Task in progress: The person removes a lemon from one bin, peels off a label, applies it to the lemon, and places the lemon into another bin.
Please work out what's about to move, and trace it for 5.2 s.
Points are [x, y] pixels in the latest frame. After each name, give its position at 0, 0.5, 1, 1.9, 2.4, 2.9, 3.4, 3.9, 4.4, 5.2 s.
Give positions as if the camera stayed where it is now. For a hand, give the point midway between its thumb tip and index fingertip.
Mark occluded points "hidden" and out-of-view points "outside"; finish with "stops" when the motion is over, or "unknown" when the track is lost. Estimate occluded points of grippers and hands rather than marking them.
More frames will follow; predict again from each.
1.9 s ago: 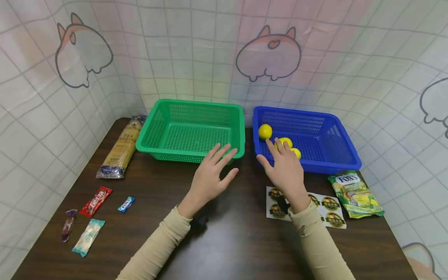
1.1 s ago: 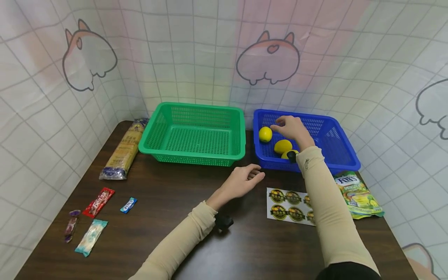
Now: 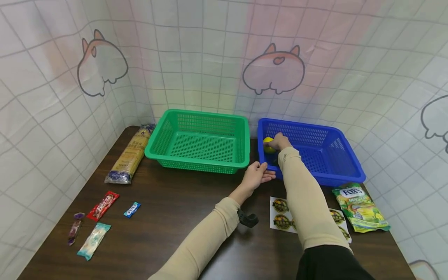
yellow lemon: [269, 145] [271, 138] [270, 131] [253, 187] [252, 201] [252, 202] [252, 202] [252, 201] [254, 205] [252, 201]
round black and gold sticker: [281, 205] [281, 205] [281, 205] [281, 205] [281, 205] [281, 205] [280, 206] [268, 200] [257, 205] [254, 203]
left hand: [266, 164] [265, 164] [263, 165] [251, 185] [251, 196] stops
right hand: [269, 141] [269, 139] [268, 132] [250, 185] [276, 195] [277, 202] [280, 200] [269, 193] [255, 196] [250, 192]

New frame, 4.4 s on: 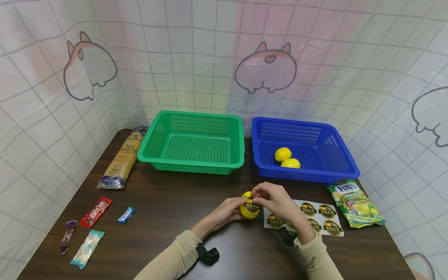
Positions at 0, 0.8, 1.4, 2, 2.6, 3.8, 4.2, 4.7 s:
yellow lemon: [249, 205] [247, 202] [247, 205] [231, 189] [213, 151] [183, 132] [180, 147] [180, 150]
round black and gold sticker: [252, 205] [249, 204] [248, 206] [235, 191] [216, 152] [187, 130] [185, 146] [186, 148]
left hand: [247, 196] [248, 197] [247, 199] [231, 184] [213, 147] [185, 129] [183, 142] [182, 142]
right hand: [250, 196] [246, 192] [249, 194] [245, 177] [241, 157] stops

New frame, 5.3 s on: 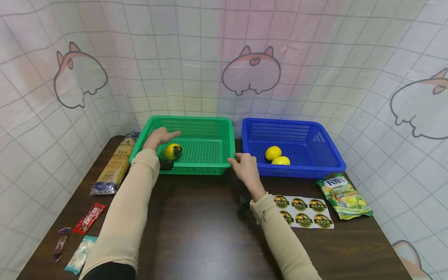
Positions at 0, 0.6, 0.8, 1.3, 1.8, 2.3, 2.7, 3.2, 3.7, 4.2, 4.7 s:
yellow lemon: [273, 153] [273, 153] [273, 153] [273, 153] [273, 153] [273, 153] [269, 155] [268, 156] [266, 152] [262, 136] [253, 157]
left hand: [175, 132] [206, 142] [215, 155] [231, 180] [243, 169] [249, 163] [251, 163] [252, 164] [252, 164] [252, 165] [247, 164]
right hand: [230, 155] [233, 171] [235, 180] [249, 168] [263, 132] [262, 141] [265, 152] [265, 154] [262, 149] [256, 135] [248, 155]

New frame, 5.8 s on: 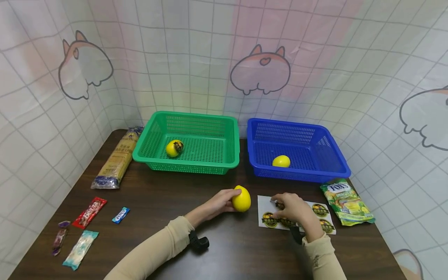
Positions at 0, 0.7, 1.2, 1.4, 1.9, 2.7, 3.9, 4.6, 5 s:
round black and gold sticker: [270, 219] [270, 219] [270, 219] [268, 219] [269, 219] [256, 205] [246, 205] stops
right hand: [268, 206] [273, 215] [270, 215] [268, 214] [269, 213] [260, 199] [247, 197] [243, 193] [242, 193]

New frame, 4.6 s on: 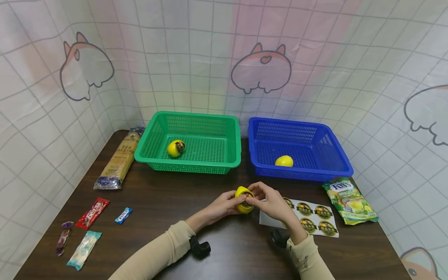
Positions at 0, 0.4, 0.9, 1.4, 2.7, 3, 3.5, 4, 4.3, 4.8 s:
yellow lemon: [244, 200] [244, 201] [246, 200] [244, 202] [234, 195] [229, 191] [222, 187] [219, 172] [215, 147] [206, 118]
round black and gold sticker: [247, 200] [247, 202] [248, 201] [246, 202] [235, 191] [230, 188] [223, 184] [220, 168] [216, 143] [209, 113]
left hand: [245, 194] [244, 194] [245, 194] [244, 194] [233, 186] [228, 183] [222, 178] [217, 163] [211, 141] [203, 114]
right hand: [245, 193] [244, 193] [248, 192] [247, 193] [241, 182] [234, 175] [228, 171] [234, 164] [236, 156] [237, 155]

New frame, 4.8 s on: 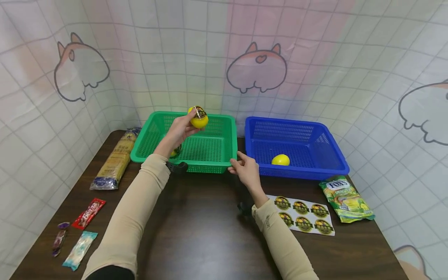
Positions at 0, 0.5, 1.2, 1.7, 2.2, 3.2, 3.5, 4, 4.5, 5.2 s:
yellow lemon: [198, 117] [199, 115] [201, 131] [200, 142] [195, 141] stops
round black and gold sticker: [200, 113] [205, 111] [208, 130] [208, 140] [198, 137] stops
left hand: [199, 114] [200, 113] [203, 130] [202, 139] [206, 133] [236, 150] [237, 163] [242, 185] [243, 187] [246, 186]
right hand: [233, 154] [233, 155] [234, 155] [234, 155] [234, 155] [237, 159] [239, 176] [250, 189] [262, 176] [269, 166]

